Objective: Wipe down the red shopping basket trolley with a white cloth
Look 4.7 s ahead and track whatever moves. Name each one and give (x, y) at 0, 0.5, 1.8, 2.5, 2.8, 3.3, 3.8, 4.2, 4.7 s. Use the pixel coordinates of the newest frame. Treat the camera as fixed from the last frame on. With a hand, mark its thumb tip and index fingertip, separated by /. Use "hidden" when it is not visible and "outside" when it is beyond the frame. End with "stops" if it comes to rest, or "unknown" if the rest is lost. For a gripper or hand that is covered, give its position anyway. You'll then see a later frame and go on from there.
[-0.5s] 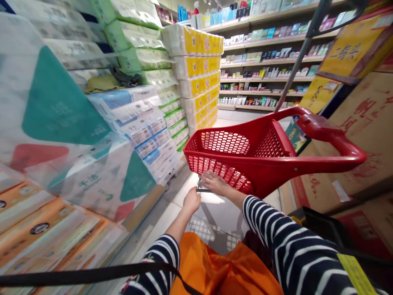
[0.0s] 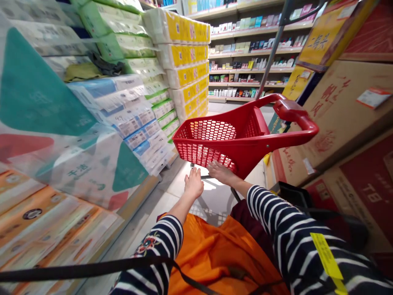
white cloth: (208, 165) (228, 166) (214, 151) (201, 144) (202, 162) (210, 154) (219, 143) (229, 132) (294, 118)
left hand: (202, 181)/(202, 168) (219, 186)/(220, 172) (212, 178)/(209, 163) (200, 172)/(198, 158) (194, 175)/(193, 162) (184, 173)/(183, 161) (177, 163)/(175, 151) (192, 147)/(193, 137) (196, 159)/(199, 145)
right hand: (212, 172)/(208, 172) (228, 174)/(223, 172) (216, 162)/(210, 159) (201, 155)/(197, 153) (200, 169)/(198, 167) (190, 164)/(188, 164) (185, 162)/(183, 163) (227, 142)/(221, 136) (294, 125)/(284, 120)

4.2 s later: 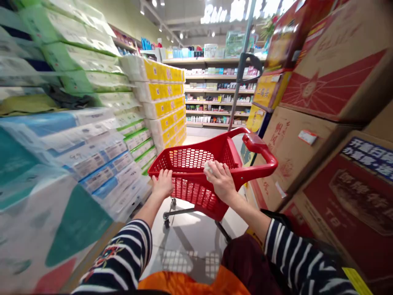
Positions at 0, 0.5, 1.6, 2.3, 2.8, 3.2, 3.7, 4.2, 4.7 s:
red shopping basket trolley: (200, 174) (204, 182) (204, 178) (206, 175) (207, 172) (207, 169) (205, 170) (203, 169) (202, 170)
white cloth: (208, 168) (261, 154) (200, 179) (195, 190) (199, 199) (197, 193) (193, 191) (218, 190) (225, 187)
left hand: (171, 184)/(172, 171) (175, 200)/(178, 182) (180, 221)/(176, 194) (180, 228)/(182, 202) (186, 217)/(185, 198) (192, 215)/(190, 197) (181, 216)/(186, 197) (186, 211)/(193, 194) (188, 215)/(194, 197)
right hand: (207, 178)/(201, 172) (263, 160)/(254, 155) (207, 183)/(198, 177) (201, 195)/(195, 191) (200, 203)/(198, 197) (202, 195)/(201, 189) (197, 198)/(194, 190) (219, 195)/(215, 186) (229, 193)/(223, 186)

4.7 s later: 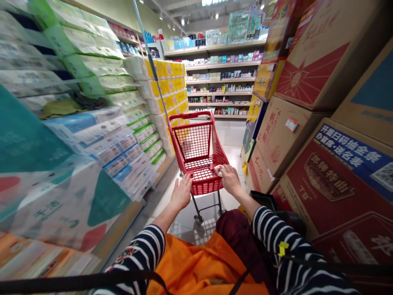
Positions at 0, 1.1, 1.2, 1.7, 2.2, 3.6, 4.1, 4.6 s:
red shopping basket trolley: (199, 157) (196, 159) (197, 159) (195, 159) (195, 158) (190, 162) (186, 169) (185, 167)
white cloth: (218, 170) (213, 177) (214, 178) (207, 180) (190, 184) (200, 173) (172, 166) (161, 165)
left hand: (186, 192)/(192, 179) (214, 179)/(212, 174) (214, 180)/(213, 177) (207, 185)/(209, 178) (187, 186)/(190, 183) (192, 176)/(198, 169) (166, 171)/(172, 163) (156, 171)/(162, 162)
right hand: (221, 175)/(216, 170) (216, 177)/(216, 163) (217, 177)/(217, 165) (211, 183)/(209, 172) (209, 182)/(207, 176) (211, 184)/(211, 175) (211, 183)/(211, 172) (208, 184)/(209, 170)

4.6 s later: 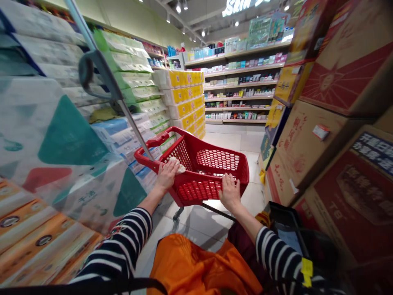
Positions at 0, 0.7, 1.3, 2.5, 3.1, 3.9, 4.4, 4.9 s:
red shopping basket trolley: (200, 170) (196, 168) (195, 167) (197, 168) (207, 176) (213, 169) (214, 167) (213, 165)
white cloth: (178, 166) (210, 174) (199, 172) (132, 101) (146, 118) (187, 164) (189, 166) (182, 171)
left hand: (173, 172)/(179, 164) (206, 181)/(209, 172) (195, 179)/(199, 171) (161, 159)/(155, 147) (163, 185)/(165, 169) (167, 168)/(168, 157) (169, 166)/(171, 156) (183, 171)/(184, 169)
right hand: (222, 189)/(223, 176) (221, 190)/(222, 175) (221, 191)/(221, 176) (139, 118)/(126, 112) (152, 131)/(142, 130) (196, 169)/(190, 164) (194, 169)/(187, 163) (185, 178)/(181, 168)

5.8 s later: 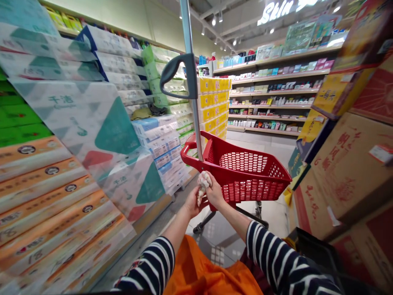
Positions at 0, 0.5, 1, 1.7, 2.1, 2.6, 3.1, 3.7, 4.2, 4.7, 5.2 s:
red shopping basket trolley: (236, 174) (238, 173) (236, 173) (236, 170) (232, 168) (232, 168) (234, 168) (235, 167) (238, 173) (242, 175) (241, 182)
white cloth: (203, 184) (203, 170) (209, 180) (222, 163) (267, 171) (271, 171) (236, 186) (227, 165) (223, 102) (231, 162) (258, 172)
left hand: (203, 186)/(206, 188) (197, 180)/(198, 178) (198, 196)/(202, 183) (215, 185)/(216, 171) (214, 178)/(218, 164) (214, 175)/(218, 163) (216, 191)/(222, 180) (196, 163)/(194, 157) (217, 173)/(215, 166) (216, 171)/(218, 164) (243, 180)/(241, 170)
right hand: (207, 185)/(204, 174) (205, 175)/(198, 171) (209, 188)/(204, 185) (222, 171)/(219, 164) (260, 174)/(259, 166) (266, 174)/(265, 165) (236, 190)/(231, 185) (225, 168)/(223, 163) (223, 113)/(213, 103) (234, 167)/(225, 162) (263, 169)/(253, 167)

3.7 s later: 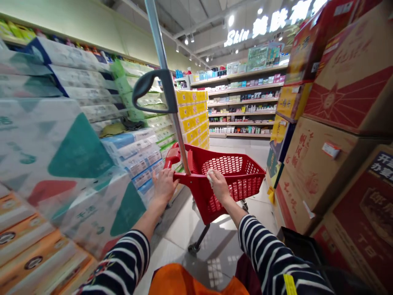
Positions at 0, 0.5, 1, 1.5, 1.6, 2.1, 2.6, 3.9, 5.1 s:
red shopping basket trolley: (218, 176) (220, 184) (224, 185) (224, 192) (222, 192) (225, 193) (219, 195) (215, 192) (212, 189)
white cloth: (211, 175) (196, 115) (213, 173) (238, 180) (243, 177) (241, 187) (226, 183) (198, 180) (226, 185)
left hand: (177, 178)/(175, 171) (200, 186)/(197, 179) (199, 185)/(200, 176) (225, 191)/(222, 180) (212, 182)/(208, 170) (214, 191)/(210, 176) (208, 190)/(203, 176) (189, 197)/(191, 182) (217, 208)/(218, 187)
right hand: (209, 179)/(206, 174) (197, 126)/(186, 117) (216, 178)/(206, 173) (242, 176)/(233, 176) (247, 177)/(238, 177) (243, 188)/(237, 181) (227, 189)/(218, 181) (203, 187)/(196, 180) (229, 191)/(223, 185)

